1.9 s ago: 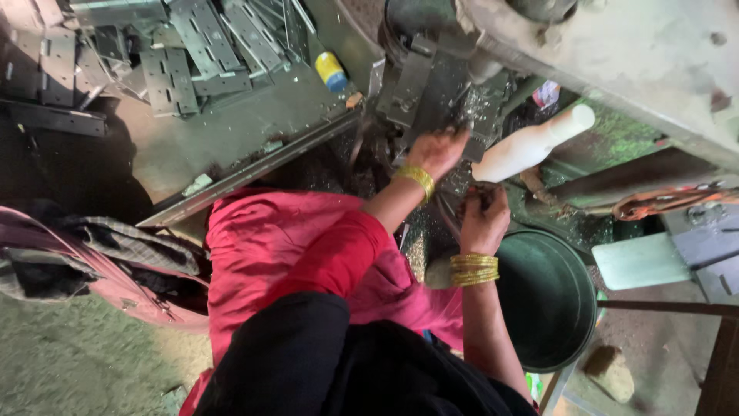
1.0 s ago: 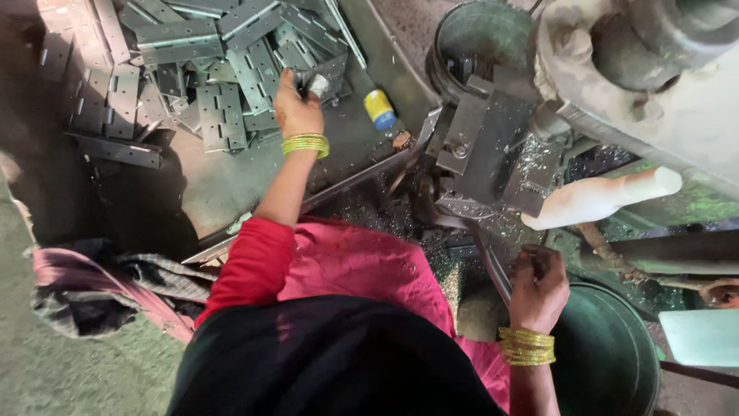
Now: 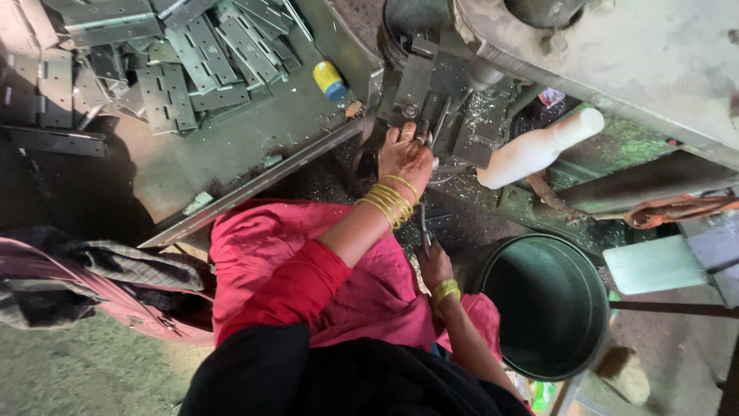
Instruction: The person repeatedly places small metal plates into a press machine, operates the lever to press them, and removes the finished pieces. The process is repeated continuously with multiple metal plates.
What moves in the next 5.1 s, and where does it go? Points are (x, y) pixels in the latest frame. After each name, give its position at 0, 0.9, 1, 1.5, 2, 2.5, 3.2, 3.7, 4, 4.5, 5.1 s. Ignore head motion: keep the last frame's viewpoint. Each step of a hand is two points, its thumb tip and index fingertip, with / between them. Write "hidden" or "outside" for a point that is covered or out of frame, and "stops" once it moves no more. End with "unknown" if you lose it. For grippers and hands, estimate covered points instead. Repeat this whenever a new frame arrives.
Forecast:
metal press lever: (425, 237) (432, 237) (431, 232) (444, 226) (455, 221) (442, 223) (428, 229) (431, 231) (430, 234) (436, 223) (444, 257)
steel hinge plate: (436, 119) (446, 95) (443, 85) (445, 122) (481, 112) (444, 127) (440, 111) (438, 111) (444, 98) (443, 71) (451, 80)
left hand: (417, 157)/(419, 149) (431, 131)/(428, 121) (431, 123)/(430, 102) (428, 176)/(421, 136) (491, 138)/(489, 130) (432, 157)/(446, 137) (427, 137)/(433, 120) (424, 138)/(422, 129) (431, 133)/(430, 120) (431, 112)/(432, 92) (280, 104)/(250, 83)
right hand: (416, 249)/(427, 249) (419, 249)/(433, 251) (420, 249)/(433, 251) (455, 221)/(465, 210) (444, 220)/(461, 206) (438, 224)/(449, 214) (421, 241)/(433, 242) (421, 240)/(431, 239) (421, 242)/(434, 245) (421, 246)/(434, 250) (458, 243)/(469, 231)

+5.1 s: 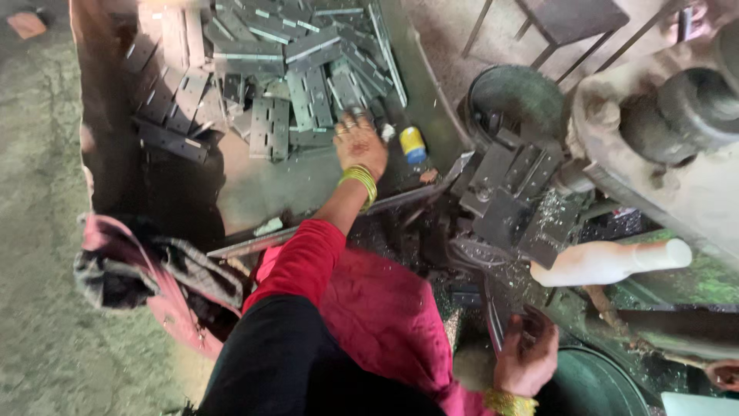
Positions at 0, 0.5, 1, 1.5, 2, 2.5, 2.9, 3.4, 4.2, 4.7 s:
metal press lever: (497, 332) (512, 283) (564, 300) (530, 274) (483, 309) (488, 306) (488, 302) (510, 303) (504, 295) (482, 304)
steel hinge plate: (348, 92) (353, 117) (454, 241) (525, 207) (556, 205) (550, 192) (556, 177) (563, 213) (553, 215) (549, 213)
left hand: (378, 144)/(359, 119) (355, 133)/(346, 130) (439, 239)/(444, 228) (504, 218)/(505, 211) (505, 228)/(509, 213) (507, 216)/(507, 204) (513, 201)/(517, 181) (501, 231)/(516, 202) (507, 227)/(504, 217) (507, 222)/(506, 210)
right hand: (515, 323)/(530, 314) (510, 282)/(524, 268) (442, 258)/(443, 243) (526, 276)/(534, 280) (468, 311)/(481, 315) (468, 311)/(480, 319) (467, 314)/(478, 325) (518, 295)/(538, 288) (489, 301)/(506, 297) (468, 308)/(477, 316)

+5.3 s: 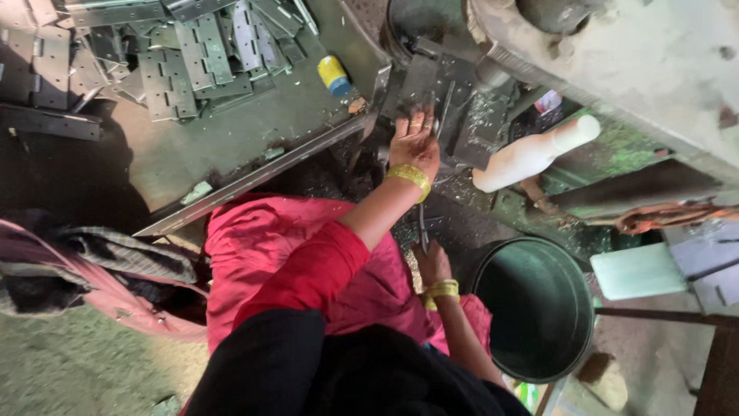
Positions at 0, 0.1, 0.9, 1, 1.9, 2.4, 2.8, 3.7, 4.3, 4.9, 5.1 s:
metal press lever: (423, 235) (426, 237) (420, 247) (427, 242) (452, 237) (439, 233) (429, 239) (425, 243) (416, 247) (447, 234) (451, 227)
steel hinge plate: (443, 113) (448, 111) (435, 90) (437, 88) (478, 98) (478, 98) (478, 98) hidden hidden hidden hidden
steel hinge plate: (203, 53) (203, 53) (203, 53) (203, 53) (308, 97) (439, 156) (449, 124) (449, 114) (445, 88) (439, 168) (485, 114)
left hand: (426, 147)/(428, 127) (419, 147)/(421, 120) (416, 104)/(418, 76) (411, 109)/(413, 87) (299, 122)/(294, 116) (432, 182)/(429, 158) (427, 151)/(432, 132) (425, 151)/(422, 135) (438, 117)/(434, 98) (425, 171)/(434, 163) (492, 126)/(492, 120)
right hand: (415, 247)/(427, 254) (416, 251)/(427, 257) (419, 253)/(429, 257) (420, 255)/(428, 261) (441, 245)/(458, 251) (430, 238)/(450, 234) (414, 248)/(427, 254) (417, 248)/(429, 254) (417, 249)/(427, 253) (456, 223)/(471, 212) (441, 228)/(456, 217)

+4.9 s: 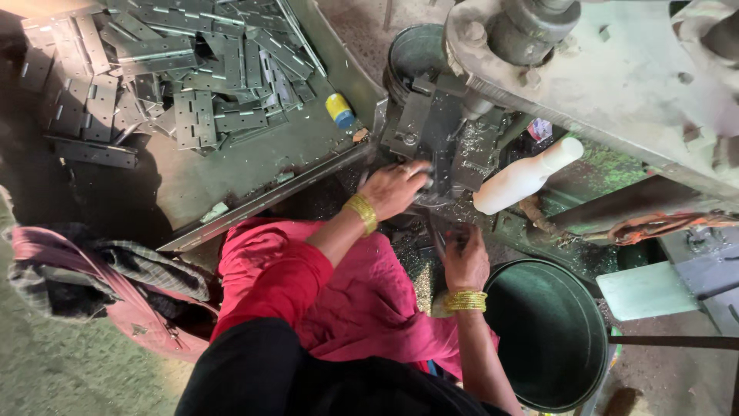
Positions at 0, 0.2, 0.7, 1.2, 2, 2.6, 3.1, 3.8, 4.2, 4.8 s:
metal press lever: (440, 245) (444, 238) (431, 239) (428, 253) (420, 258) (428, 256) (432, 263) (433, 245) (434, 248) (435, 260)
steel hinge plate: (425, 179) (466, 131) (415, 141) (433, 135) (431, 121) (437, 116) stops
steel hinge plate: (195, 119) (195, 119) (195, 119) (195, 119) (195, 119) (195, 119) (195, 119) (300, 132) (414, 159) (417, 142)
left hand: (418, 186)/(426, 179) (477, 144)/(478, 139) (414, 176)/(408, 174) (426, 166)/(430, 153) (423, 165)/(428, 143) (426, 153)/(425, 142) (366, 154)/(367, 135) (301, 142)/(291, 141) (428, 192)/(419, 165) (422, 175)/(422, 154)
right hand: (448, 234)/(463, 224) (435, 239)/(449, 229) (423, 245)/(437, 237) (421, 256)/(434, 259) (417, 265)/(431, 268) (415, 268)/(429, 274) (434, 264)/(448, 258) (448, 233)/(453, 229) (439, 243)/(448, 233) (420, 277)/(428, 283)

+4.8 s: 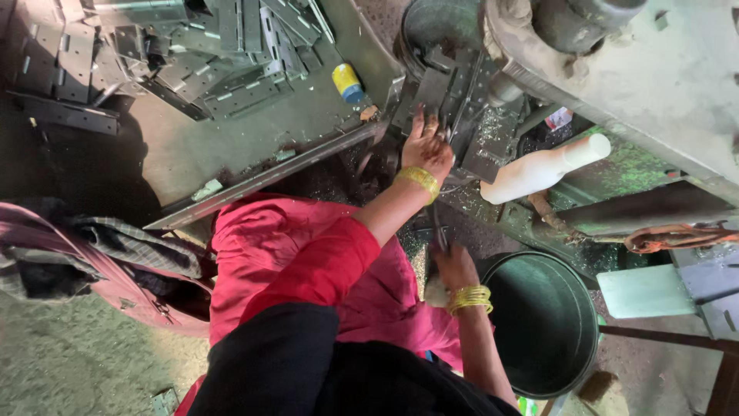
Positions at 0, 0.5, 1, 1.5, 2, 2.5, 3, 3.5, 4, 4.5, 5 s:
metal press lever: (441, 238) (425, 244) (432, 241) (446, 235) (444, 219) (447, 225) (430, 235) (438, 238) (430, 242) (424, 235) (425, 237)
steel hinge plate: (453, 120) (460, 99) (469, 75) (473, 158) (445, 135) (454, 118) (456, 118) (458, 106) (459, 96) (456, 91) (460, 82)
left hand: (440, 150)/(441, 126) (445, 137)/(448, 114) (446, 113)/(448, 94) (446, 158)/(460, 149) (423, 143)/(425, 135) (441, 139)/(433, 142) (436, 152)/(438, 132) (439, 137)/(440, 119) (434, 135)/(437, 118) (436, 131)/(433, 128) (443, 107)/(442, 88)
right hand: (425, 255)/(432, 261) (425, 249)/(436, 250) (417, 244)/(429, 249) (457, 220)/(472, 212) (447, 218)/(460, 209) (436, 225)/(454, 214) (424, 246)/(437, 249) stops

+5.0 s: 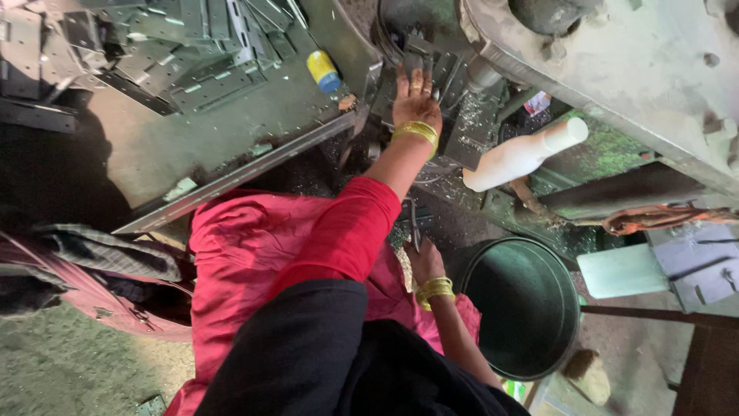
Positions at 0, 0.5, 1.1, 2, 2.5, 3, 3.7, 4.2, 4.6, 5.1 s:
metal press lever: (415, 235) (422, 225) (424, 240) (436, 218) (442, 224) (437, 224) (431, 225) (432, 226) (428, 228) (416, 240)
steel hinge plate: (217, 88) (217, 88) (217, 88) (208, 98) (220, 102) (452, 143) (451, 124) (456, 112) (458, 96) (457, 77)
left hand: (431, 103)/(429, 83) (416, 122)/(414, 111) (423, 133)/(430, 125) (232, 132)/(218, 99) (218, 114)/(212, 110) (424, 152)/(424, 131) (430, 143)/(427, 139) (432, 141)/(427, 139) (432, 134)/(433, 114) (446, 102)/(441, 74)
right hand: (411, 244)/(424, 246) (415, 236)/(428, 235) (416, 243)/(427, 244) (431, 230)/(448, 215) (433, 234)/(458, 221) (425, 235)/(447, 217) (422, 238)/(441, 221) (418, 244)/(428, 251) (413, 246)/(424, 250) (413, 245)/(422, 248)

